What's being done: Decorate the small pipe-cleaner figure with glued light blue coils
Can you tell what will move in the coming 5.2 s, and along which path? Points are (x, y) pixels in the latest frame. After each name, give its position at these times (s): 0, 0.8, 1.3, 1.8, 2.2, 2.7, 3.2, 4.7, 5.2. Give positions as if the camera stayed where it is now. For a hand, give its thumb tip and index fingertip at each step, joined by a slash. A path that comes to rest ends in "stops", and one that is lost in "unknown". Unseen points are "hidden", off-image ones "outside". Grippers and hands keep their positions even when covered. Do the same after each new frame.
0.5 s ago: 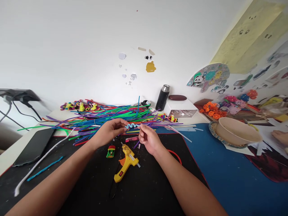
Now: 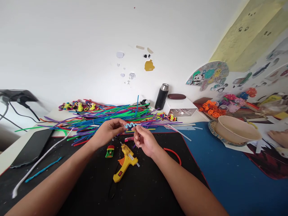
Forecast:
left hand: (129, 127)/(127, 127) (130, 131)/(129, 128) (128, 131)/(130, 131) (128, 131)/(130, 132) (131, 133)/(132, 129) (131, 131)/(130, 129) (131, 131)/(131, 131) (133, 130)/(132, 131) (133, 132)/(130, 135)
right hand: (137, 125)/(133, 130) (135, 127)/(136, 133) (135, 127)/(137, 134) (135, 127)/(137, 134) (135, 127)/(137, 134) (134, 128)/(136, 134) (134, 128)/(136, 134) (135, 127)/(134, 133) (136, 125)/(137, 133)

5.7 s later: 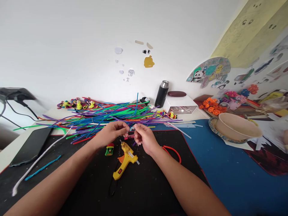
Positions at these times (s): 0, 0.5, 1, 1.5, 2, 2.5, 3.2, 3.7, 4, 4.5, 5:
light blue pipe-cleaner coil: (132, 128) (132, 128) (131, 129) (128, 124) (124, 122) (125, 123) (126, 124) (126, 126) (126, 123) (124, 121) (127, 124)
scissors with red and yellow handles: (166, 149) (166, 149) (166, 149) (166, 149) (166, 149) (162, 155) (163, 158) (158, 164) (147, 162) (137, 160) (124, 160)
left hand: (133, 129)/(129, 133) (133, 129)/(130, 134) (132, 129)/(129, 133) (129, 123)/(124, 129) (126, 120)/(121, 128) (125, 123)/(123, 129) (125, 126)/(124, 130) (126, 125)/(126, 129) (126, 124)/(124, 129) (124, 120)/(121, 128) (128, 124)/(124, 130)
right hand: (134, 124)/(136, 131) (132, 125)/(135, 131) (131, 128)/(133, 131) (134, 124)/(134, 128) (144, 144)/(145, 143) (168, 164)/(167, 153) (167, 164)/(165, 152) (157, 160)/(156, 154) (153, 150)/(146, 148) (140, 149)/(139, 146) (125, 150)/(131, 144)

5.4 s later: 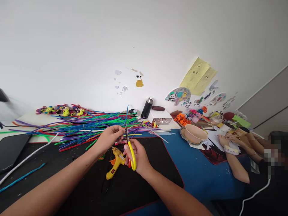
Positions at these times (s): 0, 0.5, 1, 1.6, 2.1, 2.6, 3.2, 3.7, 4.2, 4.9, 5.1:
scissors with red and yellow handles: (129, 145) (130, 146) (139, 149) (149, 149) (153, 148) stops
left hand: (129, 131)/(122, 135) (129, 133)/(124, 136) (130, 132)/(125, 137) (129, 134)/(127, 134) (129, 135)/(127, 134) (127, 133)/(125, 134) (126, 129)/(123, 130) (128, 136)/(128, 129) (126, 134)/(127, 133) (130, 136)/(128, 131) (129, 133)/(126, 133)
right hand: (122, 145)/(125, 145) (121, 147)/(125, 146) (132, 147)/(134, 147) (150, 152)/(148, 149) (129, 137)/(128, 139) (125, 134)/(125, 137) (132, 131)/(131, 135) (131, 132)/(130, 136) (131, 132)/(129, 137) (132, 132)/(130, 135) (132, 131)/(131, 135)

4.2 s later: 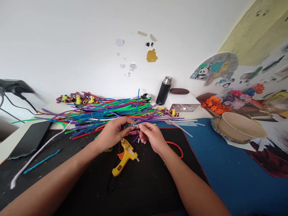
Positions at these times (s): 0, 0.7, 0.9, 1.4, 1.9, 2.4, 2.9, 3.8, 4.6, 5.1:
light blue pipe-cleaner coil: (135, 126) (133, 125) (133, 124) (132, 123) (135, 132) (136, 134) (135, 127) (134, 129) (136, 129) (137, 130)
left hand: (133, 127)/(135, 125) (137, 130)/(136, 122) (136, 127)/(133, 126) (133, 122)/(130, 127) (139, 134)/(134, 134) (138, 135)/(135, 138) (138, 130)/(135, 135) (135, 135)/(133, 140) (130, 123)/(133, 130) (134, 136)/(132, 135)
right hand: (139, 124)/(138, 129) (140, 124)/(140, 127) (140, 124)/(140, 127) (137, 127)/(135, 130) (139, 125)/(137, 129) (137, 127)/(137, 130) (139, 125)/(139, 129) (140, 126)/(138, 129) (142, 125)/(145, 129) (144, 126)/(146, 130)

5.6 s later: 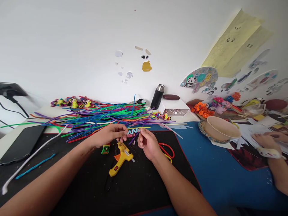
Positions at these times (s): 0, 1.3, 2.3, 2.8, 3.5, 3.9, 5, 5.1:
light blue pipe-cleaner coil: (134, 131) (133, 130) (134, 125) (131, 122) (131, 122) (133, 125) (130, 127) (130, 127)
left hand: (130, 134)/(127, 136) (131, 133)/(127, 136) (131, 127)/(128, 131) (130, 127)/(127, 131) (130, 128)/(127, 133) (129, 123)/(126, 128) (128, 124)/(126, 124) (128, 124)/(127, 123)
right hand: (140, 128)/(141, 133) (140, 130)/(139, 133) (133, 128)/(133, 131) (131, 125)/(131, 128) (130, 125)/(130, 128) (132, 128)/(134, 131) (134, 127)/(134, 132) (135, 126)/(135, 131)

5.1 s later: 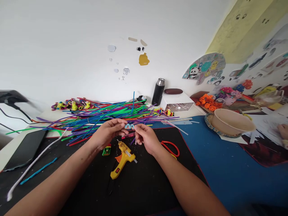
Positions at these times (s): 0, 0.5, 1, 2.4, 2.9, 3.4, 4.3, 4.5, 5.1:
left hand: (126, 124)/(126, 123) (130, 128)/(128, 122) (130, 129)/(128, 126) (129, 130)/(131, 129) (130, 130)/(131, 128) (131, 130)/(130, 125) (129, 129)/(127, 127) (131, 131)/(129, 129) (129, 131)/(130, 129)

